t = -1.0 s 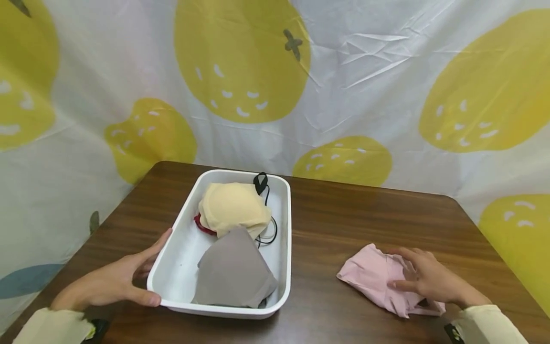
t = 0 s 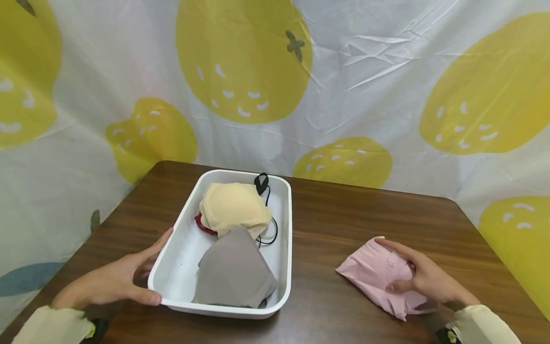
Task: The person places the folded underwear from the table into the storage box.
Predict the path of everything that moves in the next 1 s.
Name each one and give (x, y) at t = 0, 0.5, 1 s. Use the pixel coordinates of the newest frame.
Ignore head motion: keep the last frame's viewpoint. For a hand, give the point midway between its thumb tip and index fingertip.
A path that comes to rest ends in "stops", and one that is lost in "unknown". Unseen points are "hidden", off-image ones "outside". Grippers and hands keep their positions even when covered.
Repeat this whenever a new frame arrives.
folded pink underwear: (380, 277) (376, 266) (359, 257)
right hand: (378, 259) (377, 253) (360, 243)

